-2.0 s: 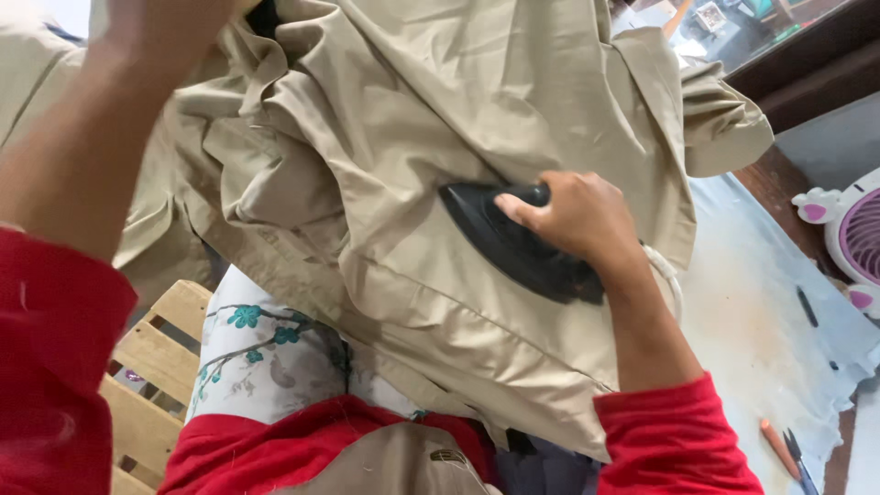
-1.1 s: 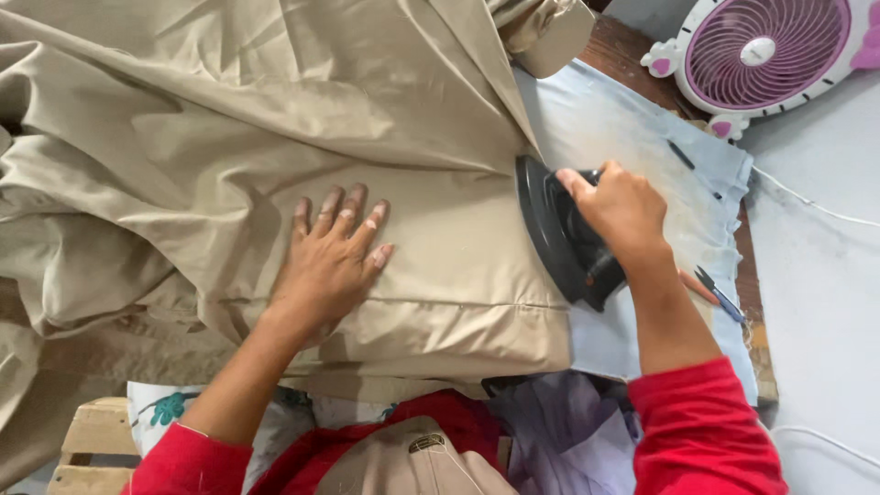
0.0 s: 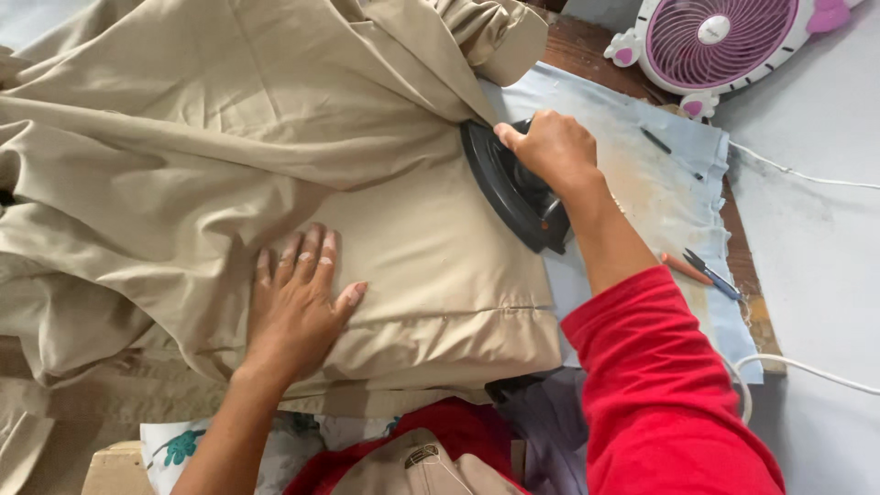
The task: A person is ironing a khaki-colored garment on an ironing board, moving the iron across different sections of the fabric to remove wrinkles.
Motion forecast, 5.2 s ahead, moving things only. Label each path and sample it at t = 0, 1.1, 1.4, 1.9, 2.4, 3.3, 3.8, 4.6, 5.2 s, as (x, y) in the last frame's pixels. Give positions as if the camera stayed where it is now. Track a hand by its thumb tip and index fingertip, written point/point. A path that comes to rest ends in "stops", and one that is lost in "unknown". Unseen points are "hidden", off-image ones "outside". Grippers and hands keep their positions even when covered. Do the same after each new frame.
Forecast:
black electric iron: (520, 186) (512, 276) (513, 197) (523, 251) (514, 180) (522, 187) (504, 207) (559, 199) (606, 168)
left hand: (367, 297)/(333, 249) (331, 282)/(305, 247) (332, 287)/(306, 250) (333, 287)/(306, 251) (331, 290)/(310, 251) (332, 289)/(310, 249) (332, 284)/(309, 248) (329, 289)/(311, 250) (328, 295)/(306, 257)
right hand: (499, 143)/(537, 149) (491, 258)/(525, 245) (492, 155)/(533, 161) (504, 206)/(549, 205) (491, 134)/(532, 147) (494, 149)/(529, 148) (476, 191)/(513, 173) (530, 164)/(572, 172) (575, 127)/(616, 102)

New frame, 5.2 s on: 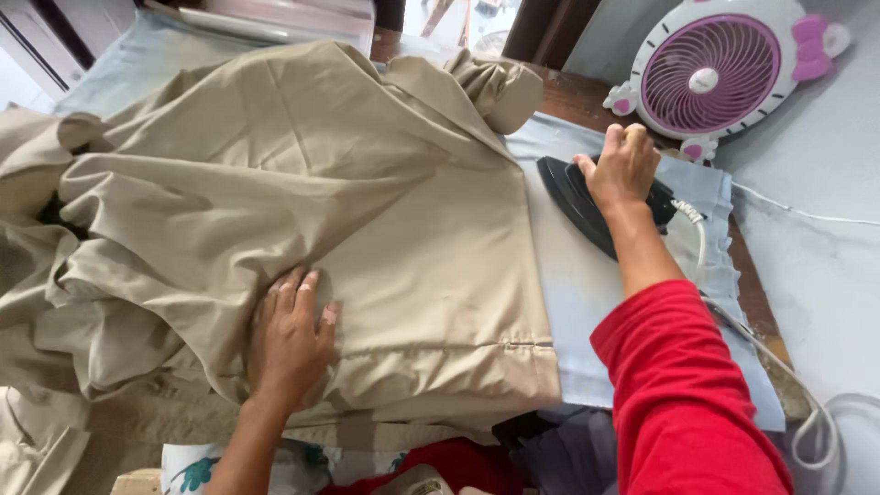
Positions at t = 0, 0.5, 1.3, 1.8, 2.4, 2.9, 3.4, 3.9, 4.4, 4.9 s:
black electric iron: (600, 203) (608, 206) (608, 206) (603, 204) (580, 277) (409, 250) (398, 285) (390, 342) (404, 276) (438, 259)
khaki long-sleeved shirt: (282, 234) (273, 258) (270, 272) (270, 278) (261, 284) (230, 280) stops
left hand: (335, 315)/(318, 279) (284, 383)/(268, 388) (439, 355)/(435, 304) (387, 375)/(389, 338) (265, 291)/(258, 257) (217, 258)/(207, 232) stops
right hand: (571, 167)/(607, 144) (532, 325)/(501, 293) (474, 244)/(477, 201) (587, 165)/(619, 161) (560, 259)/(594, 256) (377, 238)/(417, 220) (375, 283)/(418, 257) (372, 326)/(416, 322) (372, 252)/(415, 242) (416, 231)/(456, 226)

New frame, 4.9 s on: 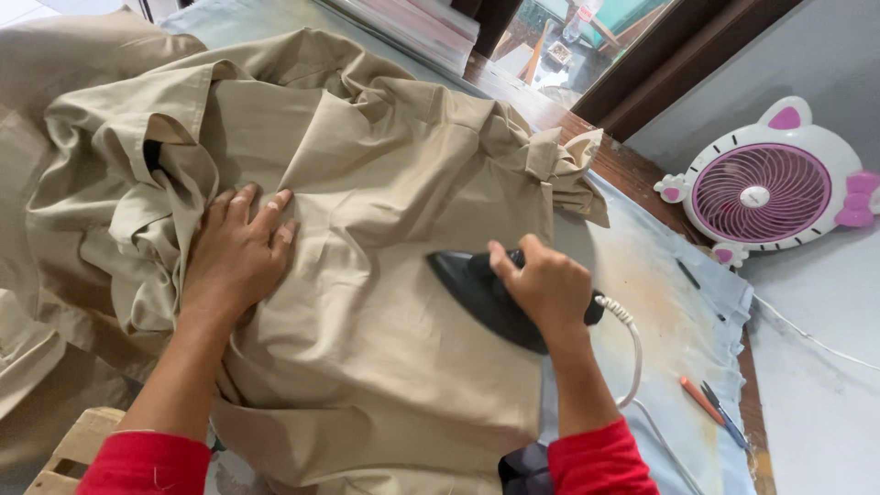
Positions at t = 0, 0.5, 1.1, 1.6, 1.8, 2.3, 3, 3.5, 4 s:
black electric iron: (506, 296) (515, 385) (528, 327) (480, 296) (479, 279) (452, 328) (513, 348) (539, 339) (522, 294)
right hand: (493, 262)/(527, 268) (505, 358)/(545, 373) (515, 288)/(544, 298) (458, 273)/(495, 269) (455, 254)/(485, 252) (418, 299)/(464, 309) (482, 322)/(525, 337) (514, 303)/(545, 316) (505, 251)/(535, 260)

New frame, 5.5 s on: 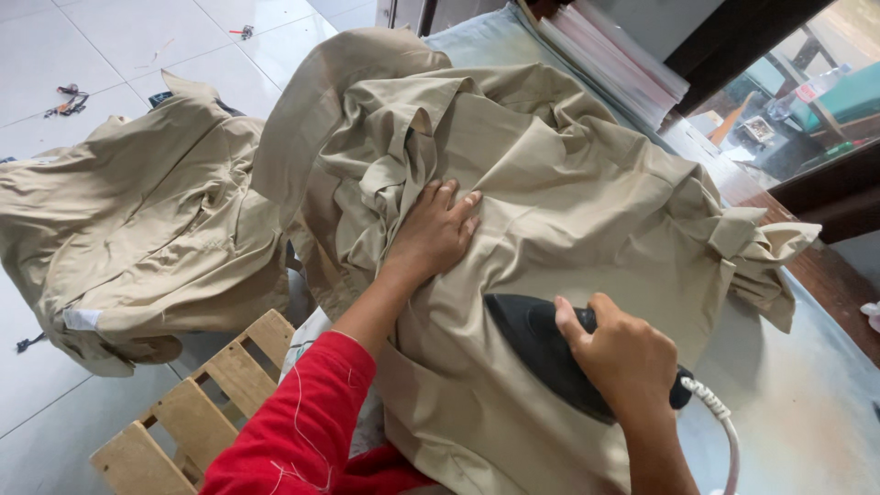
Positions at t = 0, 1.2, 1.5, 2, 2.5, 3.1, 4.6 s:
black electric iron: (575, 351) (588, 384) (644, 336) (652, 397) (680, 405) (821, 401) (803, 404)
left hand: (474, 224)/(481, 201) (471, 231)/(473, 201) (473, 228)/(473, 202) (468, 231)/(471, 204) (465, 232)/(470, 203) (473, 231)/(474, 204) (565, 393)/(573, 352)
right hand: (561, 315)/(598, 320) (575, 362)/(618, 367) (641, 290)/(669, 308) (642, 371)/(688, 389) (683, 367)/(718, 391) (802, 352)/(849, 360) (820, 362)/(840, 391)

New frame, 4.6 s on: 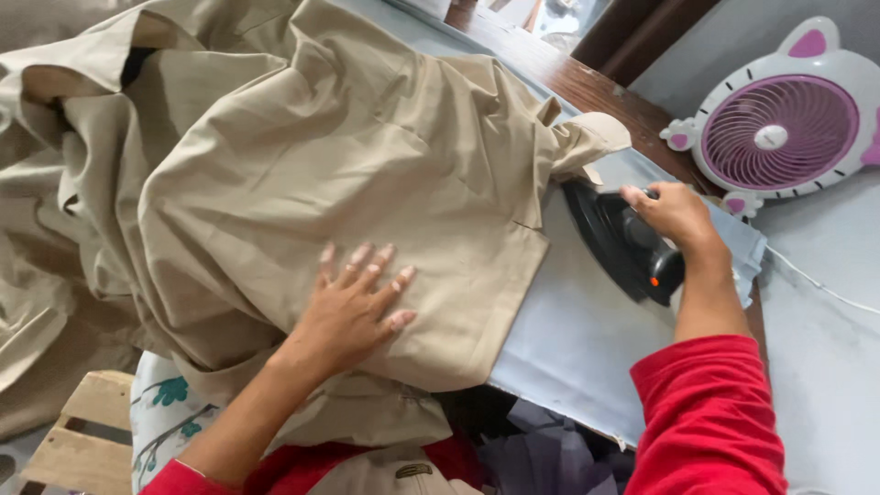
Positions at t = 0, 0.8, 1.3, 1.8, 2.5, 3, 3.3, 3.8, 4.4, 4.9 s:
black electric iron: (626, 239) (486, 310) (487, 318) (502, 258) (490, 258) (481, 257) (471, 292) (489, 254) (520, 263) (611, 286)
khaki long-sleeved shirt: (289, 213) (286, 215) (290, 190) (290, 190) (290, 190) (290, 190) (293, 191) (285, 189) (285, 204) (307, 205)
left hand: (414, 324)/(414, 280) (343, 307)/(334, 289) (336, 335)/(333, 295) (336, 291)/(334, 291) (347, 214)/(353, 205) (340, 209)/(345, 201) (291, 158)/(294, 143) (318, 159)/(303, 159) (332, 217)/(319, 217) (316, 145)/(298, 132)
right hand: (627, 199)/(649, 217) (479, 297)/(526, 289) (457, 296)/(507, 296) (469, 227)/(515, 241) (459, 226)/(499, 240) (452, 230)/(494, 243) (443, 269)/(487, 275) (466, 221)/(500, 230) (498, 221)/(531, 240) (596, 252)/(623, 262)

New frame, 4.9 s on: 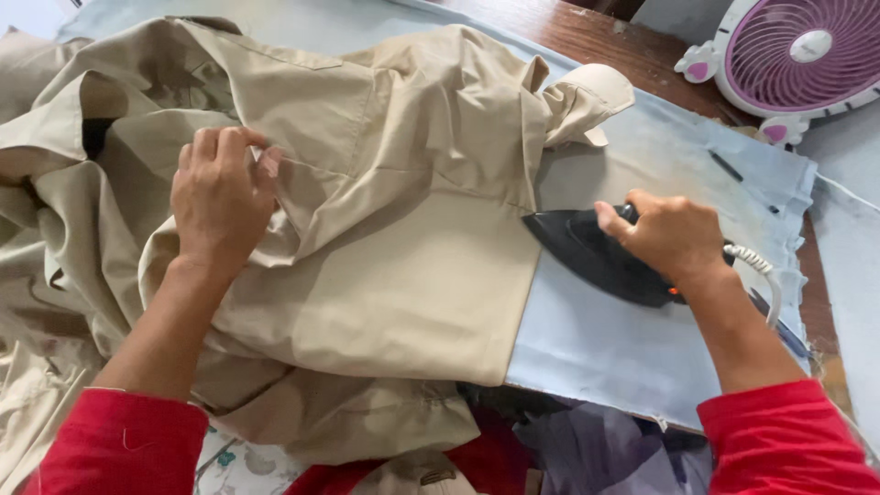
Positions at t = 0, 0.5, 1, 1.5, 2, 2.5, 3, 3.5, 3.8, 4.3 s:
black electric iron: (622, 254) (673, 203) (673, 203) (673, 203) (673, 203) (673, 203) (673, 203) (673, 203) (673, 203) (667, 212)
khaki long-sleeved shirt: (282, 227) (282, 230) (248, 279) (244, 300) (216, 414) (281, 373) (251, 359) (205, 310) (200, 295) (200, 295)
left hand: (276, 164)/(255, 155) (250, 141)/(257, 137) (149, 208)/(172, 196) (177, 175)/(176, 174) outside/(98, 469) (130, 357)/(125, 353) unknown
right hand: (602, 218)/(635, 222) (512, 163)/(531, 103) (583, 275)/(577, 294) (425, 165)/(427, 160) (466, 233)/(463, 249) (457, 114)/(473, 105) (405, 197)/(416, 180) (602, 291)/(625, 262) (628, 250)/(643, 213) (649, 182)/(677, 186)

